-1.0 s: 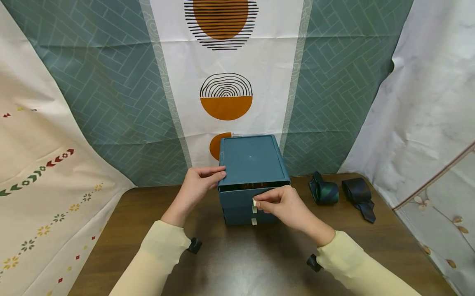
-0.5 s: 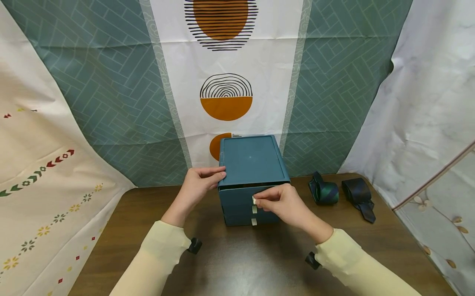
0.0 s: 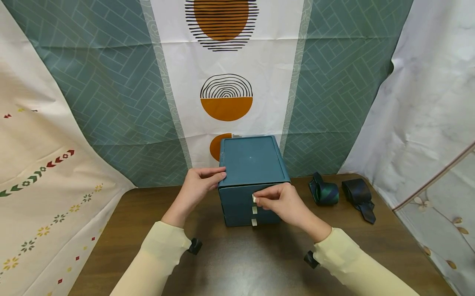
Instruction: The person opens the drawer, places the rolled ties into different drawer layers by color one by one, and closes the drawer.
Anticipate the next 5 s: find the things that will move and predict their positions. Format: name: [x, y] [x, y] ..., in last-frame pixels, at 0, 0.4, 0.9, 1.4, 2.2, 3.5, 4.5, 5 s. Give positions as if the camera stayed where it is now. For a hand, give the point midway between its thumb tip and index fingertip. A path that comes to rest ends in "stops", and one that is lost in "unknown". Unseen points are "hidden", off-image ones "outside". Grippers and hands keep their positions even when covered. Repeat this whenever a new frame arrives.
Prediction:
right hand: [252, 199] [253, 197] [253, 197] [253, 197] [254, 211] [251, 213] [252, 217] [252, 219]

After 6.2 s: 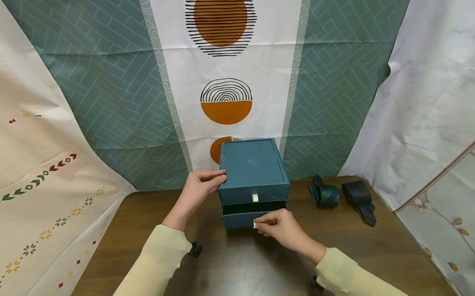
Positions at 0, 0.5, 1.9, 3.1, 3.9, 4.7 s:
teal drawer with white tab: [254, 218] [254, 220] [255, 226] stops
right hand: [253, 225] [253, 228] [254, 244] [255, 247] [311, 161] [325, 188]

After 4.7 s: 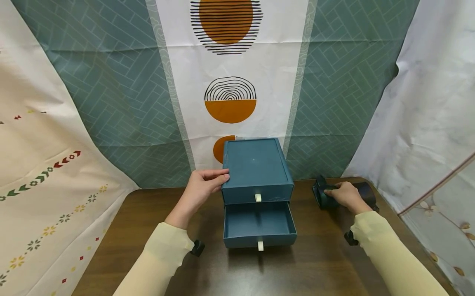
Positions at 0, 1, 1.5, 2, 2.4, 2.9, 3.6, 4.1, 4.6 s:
rolled green and navy striped tie: [326, 197] [324, 197] [323, 197] [325, 196] [325, 175] [316, 158] [285, 185] [274, 205] [271, 213]
right hand: [329, 188] [328, 192] [324, 193] [325, 189] [327, 169] [320, 155] [286, 186] [275, 205] [270, 211]

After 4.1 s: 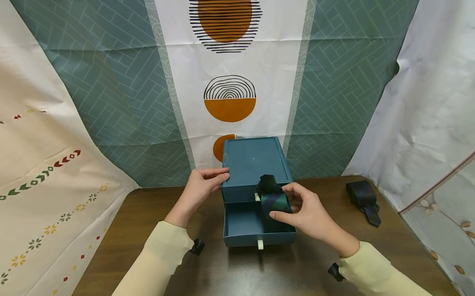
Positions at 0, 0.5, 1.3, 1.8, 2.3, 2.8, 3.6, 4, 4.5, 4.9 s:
rolled green and navy striped tie: [274, 204] [270, 212] [268, 219] [265, 218] [263, 217] stops
right hand: [274, 204] [270, 209] [266, 224] [264, 222] [262, 221] [265, 215] [269, 222] [267, 219] stops

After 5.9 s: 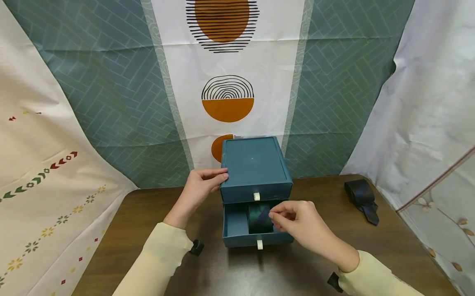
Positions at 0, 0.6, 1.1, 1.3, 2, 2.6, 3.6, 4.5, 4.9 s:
teal drawer with white tab: [258, 235] [258, 235] [258, 235] [258, 235] [258, 234] [258, 233] [257, 228] [256, 223] [256, 221]
right hand: [268, 218] [260, 249] [257, 249] [257, 247] [256, 246] [256, 244] [255, 238] [255, 231] [255, 230]

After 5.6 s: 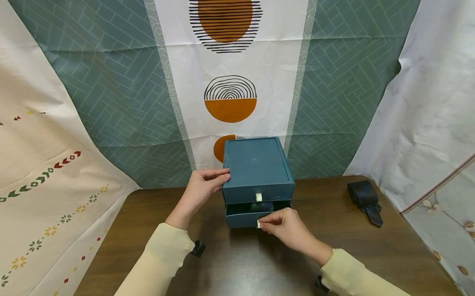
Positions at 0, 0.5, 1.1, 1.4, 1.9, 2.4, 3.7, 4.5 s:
teal drawer with white tab: [258, 219] [257, 216] [257, 213] [257, 211] stops
right hand: [257, 225] [257, 222] [256, 217] [256, 216] [256, 213] [257, 213] [261, 227] [255, 225]

